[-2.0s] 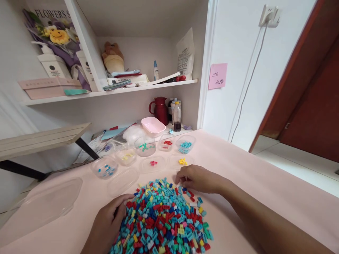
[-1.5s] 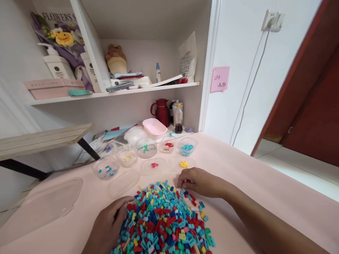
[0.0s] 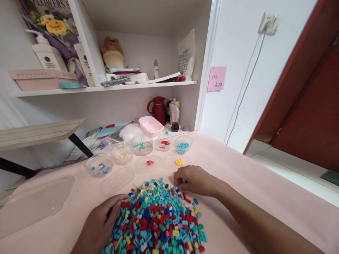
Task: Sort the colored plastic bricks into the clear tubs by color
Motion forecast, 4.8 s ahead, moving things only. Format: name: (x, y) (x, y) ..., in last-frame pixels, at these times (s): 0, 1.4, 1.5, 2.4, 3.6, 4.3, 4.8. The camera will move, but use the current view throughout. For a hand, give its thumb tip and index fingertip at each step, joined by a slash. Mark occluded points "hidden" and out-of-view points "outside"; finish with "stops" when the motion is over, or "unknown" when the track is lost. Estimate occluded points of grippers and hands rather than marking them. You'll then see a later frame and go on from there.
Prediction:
right hand: (184, 187)/(180, 189) (178, 189)/(172, 188) (178, 187)/(173, 188) (177, 184)/(179, 183) (188, 202)/(183, 204) (187, 202)/(181, 202) (185, 200)/(182, 202)

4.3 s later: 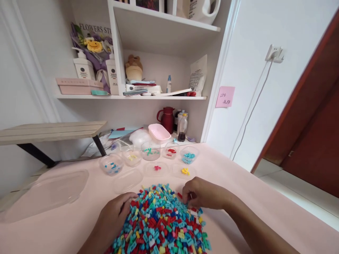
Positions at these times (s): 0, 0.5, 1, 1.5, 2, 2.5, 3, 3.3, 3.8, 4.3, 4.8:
light blue brick: hidden (187, 197) (192, 152) hidden hidden hidden hidden hidden hidden hidden hidden
small teal brick: hidden hidden hidden hidden hidden hidden (200, 204) (181, 193) hidden hidden hidden
right hand: (193, 208)/(187, 208) (191, 206)/(188, 208) (194, 154)/(193, 154) (192, 145)/(189, 148) (215, 216)/(200, 205) (203, 210)/(197, 206) (210, 208)/(202, 207) (185, 194)/(181, 197) (117, 152)/(115, 148) (179, 184)/(175, 186) (196, 195)/(184, 188)

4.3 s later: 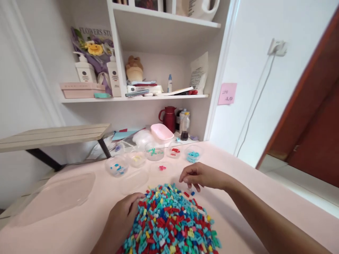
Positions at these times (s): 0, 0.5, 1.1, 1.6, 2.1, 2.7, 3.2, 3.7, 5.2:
right hand: (185, 183)/(182, 185) (203, 193)/(190, 187) (213, 207)/(212, 213) (201, 208)/(191, 206) (208, 197)/(202, 197) (200, 194)/(195, 194) (201, 201)/(195, 196) (201, 196)/(196, 196) (211, 202)/(205, 199)

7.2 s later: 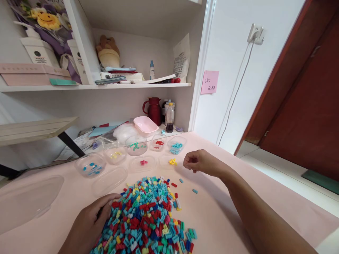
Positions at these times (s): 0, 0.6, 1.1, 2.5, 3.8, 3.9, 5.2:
light blue brick: (181, 181) (180, 183) (198, 183) hidden hidden hidden hidden
left hand: (113, 202)/(120, 198) (111, 201)/(119, 197) (110, 202)/(119, 197) (108, 202)/(119, 198) (111, 201)/(119, 198) (111, 201)/(119, 199) (32, 211)/(22, 217)
right hand: (189, 168)/(187, 169) (185, 187)/(181, 186) (206, 187)/(200, 187) (199, 194)/(191, 192) (173, 160)/(171, 164) (172, 166)/(170, 169) (170, 177)/(168, 182)

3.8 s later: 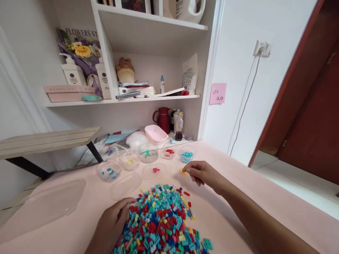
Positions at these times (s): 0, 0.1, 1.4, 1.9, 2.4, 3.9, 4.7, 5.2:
left hand: (130, 204)/(136, 202) (130, 204)/(136, 203) (71, 206)/(65, 210) (78, 198)/(86, 206) (102, 199)/(104, 206) (104, 198)/(107, 206) (109, 196)/(110, 205) (111, 196)/(112, 203)
right hand: (186, 169)/(183, 172) (185, 174)/(183, 177) (184, 185)/(181, 189) (187, 181)/(183, 185) (188, 187)/(179, 185) (186, 194)/(177, 194) (185, 199)/(179, 195) (185, 198)/(180, 199)

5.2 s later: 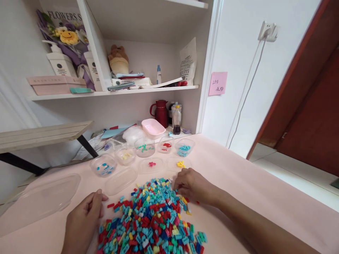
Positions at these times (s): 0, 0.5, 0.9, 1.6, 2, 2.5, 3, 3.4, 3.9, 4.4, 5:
light blue brick: hidden hidden hidden (170, 184) (180, 169) hidden hidden hidden hidden hidden hidden
light blue brick: hidden hidden hidden hidden hidden hidden hidden (170, 187) (181, 158) hidden hidden
right hand: (180, 192)/(175, 193) (177, 189)/(174, 189) (175, 192)/(169, 192) (175, 188)/(173, 189) (182, 171)/(180, 170) (181, 184)/(177, 185) (177, 191)/(173, 192) (175, 192)/(170, 194) (183, 159)/(181, 161) (194, 137)/(192, 139) (175, 178)/(169, 177)

